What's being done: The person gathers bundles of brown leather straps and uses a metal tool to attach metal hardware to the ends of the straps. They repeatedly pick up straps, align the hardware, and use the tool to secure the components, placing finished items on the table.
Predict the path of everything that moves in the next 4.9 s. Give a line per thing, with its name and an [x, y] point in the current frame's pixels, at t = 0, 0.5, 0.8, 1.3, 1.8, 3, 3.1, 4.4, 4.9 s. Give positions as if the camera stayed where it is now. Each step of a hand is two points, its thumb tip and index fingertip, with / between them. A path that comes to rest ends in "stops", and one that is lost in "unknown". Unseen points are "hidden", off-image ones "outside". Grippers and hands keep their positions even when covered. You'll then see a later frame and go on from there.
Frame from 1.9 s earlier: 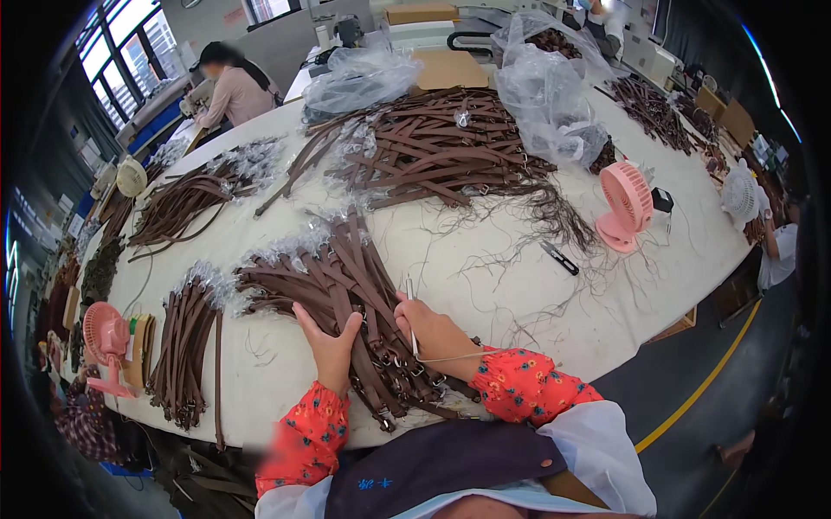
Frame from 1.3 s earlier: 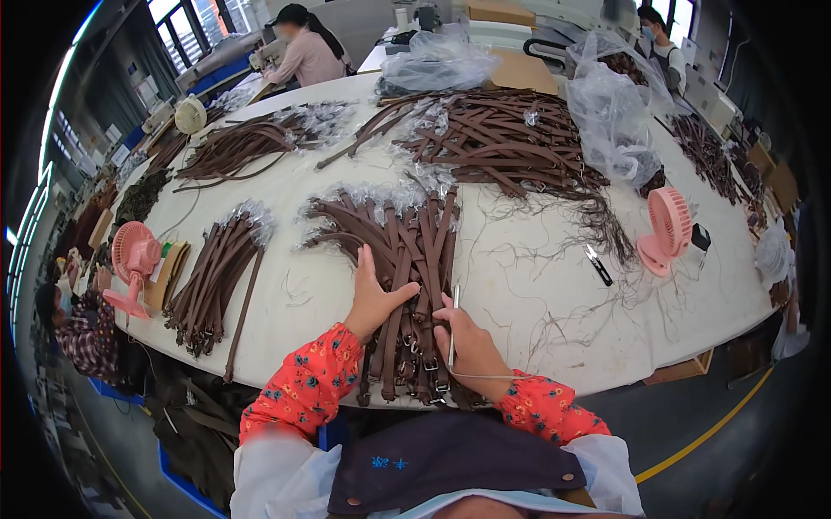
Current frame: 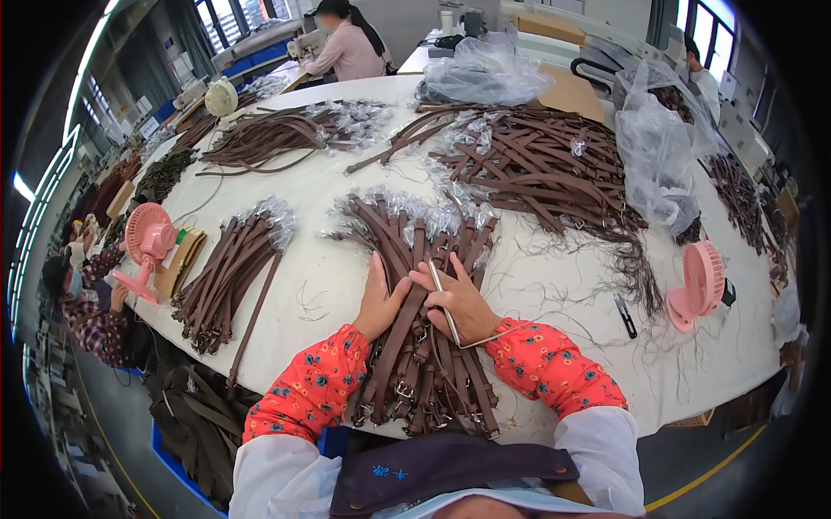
bundle of brown leather straps: [418, 305] [449, 329] [464, 342] [459, 311] [439, 275] [435, 248] [434, 249] [430, 254] [430, 254]
corded pen-shaped metal tool: [444, 305] [444, 346] [454, 360] [424, 313] [424, 271] [539, 275] [539, 278] [527, 348] [504, 358]
brown leather strap with clasp: hidden hidden hidden hidden hidden hidden hidden [427, 323] [392, 339]
left hand: [406, 281]/[374, 251] [448, 304]/[451, 269] [480, 323]/[497, 284] [395, 285]/[411, 273] [395, 382]/[408, 332] [410, 335]/[408, 285] [410, 346]/[407, 294] [483, 363]/[480, 359] [393, 324]/[391, 321]
right hand: [430, 313]/[432, 308] [438, 339]/[435, 342] [444, 353]/[445, 350] [420, 315]/[422, 303] [408, 272]/[415, 259] [536, 288]/[534, 280] [535, 290]/[534, 280] [507, 360]/[513, 356] [487, 371]/[494, 363]

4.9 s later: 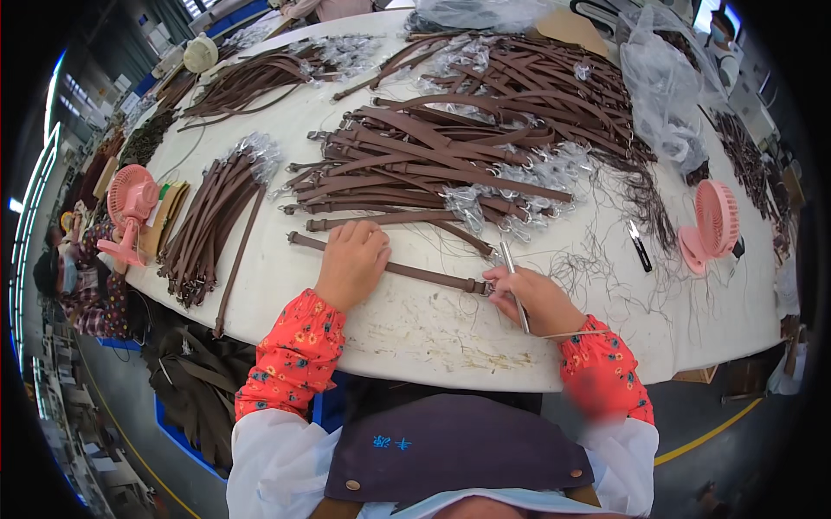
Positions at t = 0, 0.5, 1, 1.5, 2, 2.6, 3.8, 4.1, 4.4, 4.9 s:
corded pen-shaped metal tool: [515, 287] [517, 288] [528, 297] [562, 258] [551, 255] [533, 270] stops
left hand: [390, 250]/[388, 246] [468, 297]/[476, 277] [460, 301]/[468, 273] [463, 298]/[467, 285] [474, 301]/[482, 290] [470, 279]/[468, 274] [461, 275]/[469, 260] [467, 293]/[472, 283] [467, 289]/[468, 281] [463, 276]/[466, 264]
right hand: [496, 302]/[505, 291] [500, 299]/[503, 286] [506, 296]/[506, 289] [553, 252]/[534, 249] [556, 242]/[533, 252] [522, 261]/[505, 280] [519, 262]/[504, 280] stops

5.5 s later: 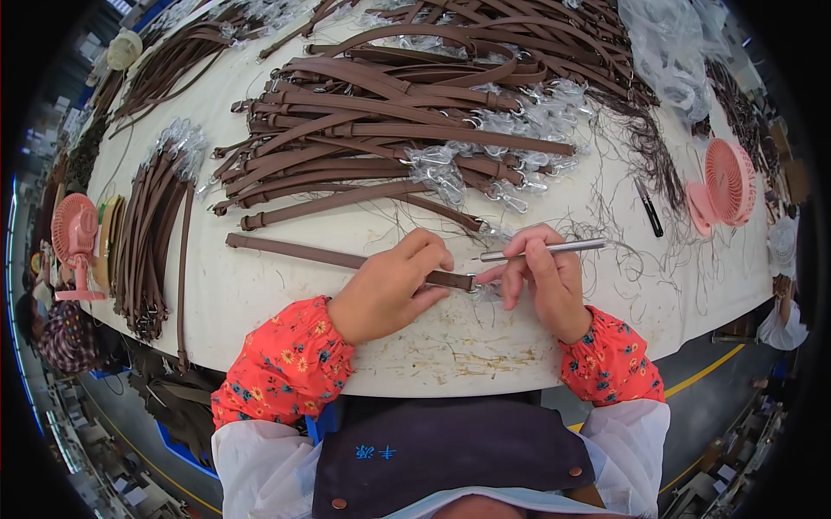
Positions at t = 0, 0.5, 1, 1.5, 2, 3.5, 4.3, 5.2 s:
corded pen-shaped metal tool: [541, 250] [526, 261] stops
left hand: [445, 291]/[440, 277] [443, 284]/[442, 274] [444, 280]/[446, 269] [438, 283]/[447, 275] [443, 286]/[445, 271] [450, 280]/[445, 271] [392, 209]/[385, 204] [455, 265]/[449, 266]
right hand: [536, 239]/[509, 253] [509, 257]/[493, 276] [510, 254]/[492, 272] [506, 256]/[491, 274] [508, 256]/[493, 272] [507, 256]/[489, 275] [514, 256]/[495, 272] [507, 257]/[489, 275]

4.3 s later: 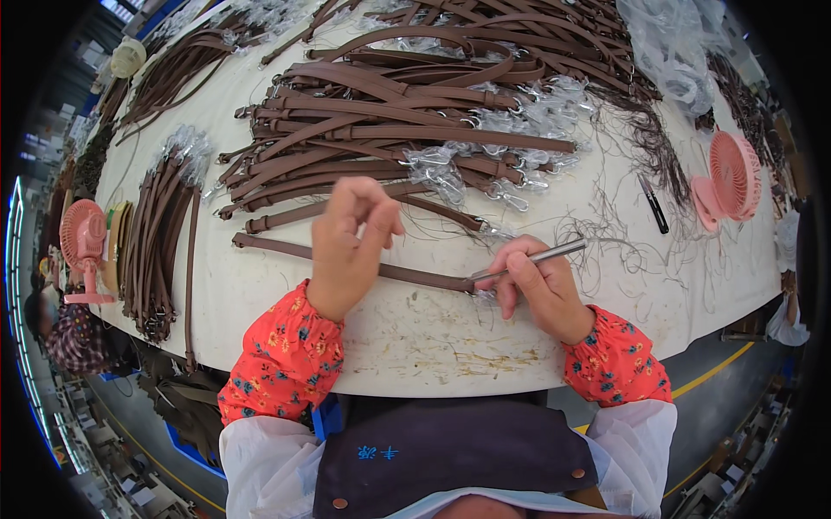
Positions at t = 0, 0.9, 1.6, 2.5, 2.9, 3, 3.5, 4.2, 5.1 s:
brown leather strap with clasp: [356, 265] [358, 266] [358, 265] [363, 286] stops
left hand: [391, 210]/[384, 206] [456, 265]/[450, 266] [454, 261]/[450, 262] [420, 251]/[412, 246] [427, 252]/[431, 236] [451, 274]/[456, 257] [447, 266]/[446, 259] stops
right hand: [514, 255]/[495, 271] [507, 256]/[489, 275] [503, 257]/[487, 275] [499, 271]/[495, 258] [498, 261]/[494, 243] [509, 253]/[501, 229] [517, 243]/[497, 251] [502, 254]/[487, 264] [506, 249]/[490, 258]

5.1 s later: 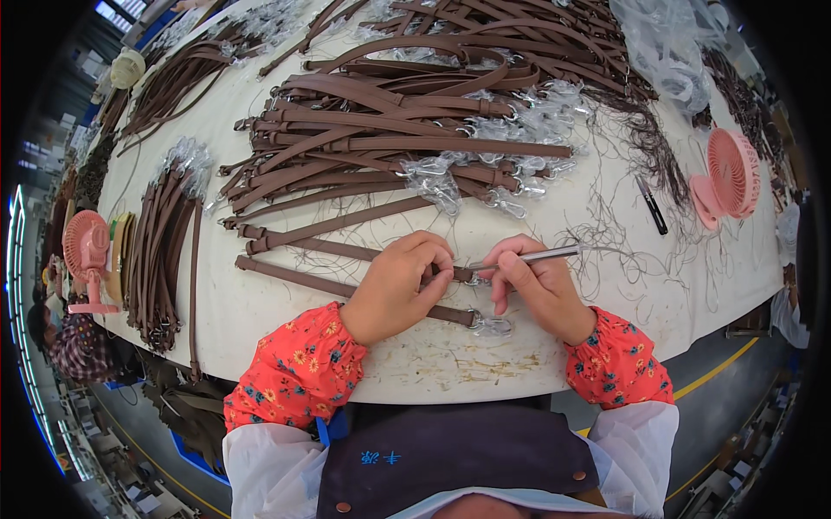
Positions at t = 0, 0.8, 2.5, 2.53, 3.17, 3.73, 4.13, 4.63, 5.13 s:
corded pen-shaped metal tool: [525, 258] [532, 255] [525, 261] [526, 261] [525, 261] [526, 261] [523, 262] [522, 263] [550, 247]
left hand: [446, 279]/[445, 271] [432, 268]/[430, 259] [442, 291]/[440, 286] [443, 291]/[440, 286] [442, 300]/[444, 291] [444, 282]/[446, 275] [445, 274]/[444, 269] [439, 271]/[441, 264] [416, 237]/[425, 219]
right hand: [505, 256]/[489, 266] [514, 254]/[495, 260] [506, 257]/[488, 271] [506, 257]/[488, 271] [505, 258]/[486, 270] [508, 258]/[489, 269] [502, 260]/[485, 275] [502, 259]/[484, 276] [528, 241]/[516, 231]

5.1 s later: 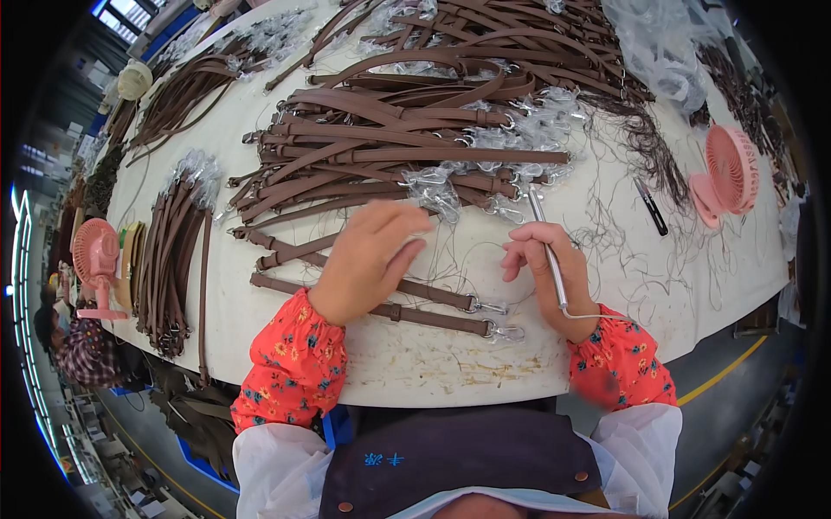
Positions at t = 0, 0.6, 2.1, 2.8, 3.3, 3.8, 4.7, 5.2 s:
corded pen-shaped metal tool: [548, 250] [564, 257] [539, 260] [533, 256] [533, 256] [533, 255] [542, 252] [546, 246]
left hand: [418, 244]/[426, 226] [421, 246]/[439, 225] [457, 275]/[463, 268] unknown
right hand: [526, 245]/[514, 236] [521, 267]/[535, 252] [520, 254]/[503, 248] [513, 254]/[497, 267] [513, 254]/[497, 267] [514, 250]/[498, 261] [524, 247]/[505, 253] [532, 241]/[509, 240]

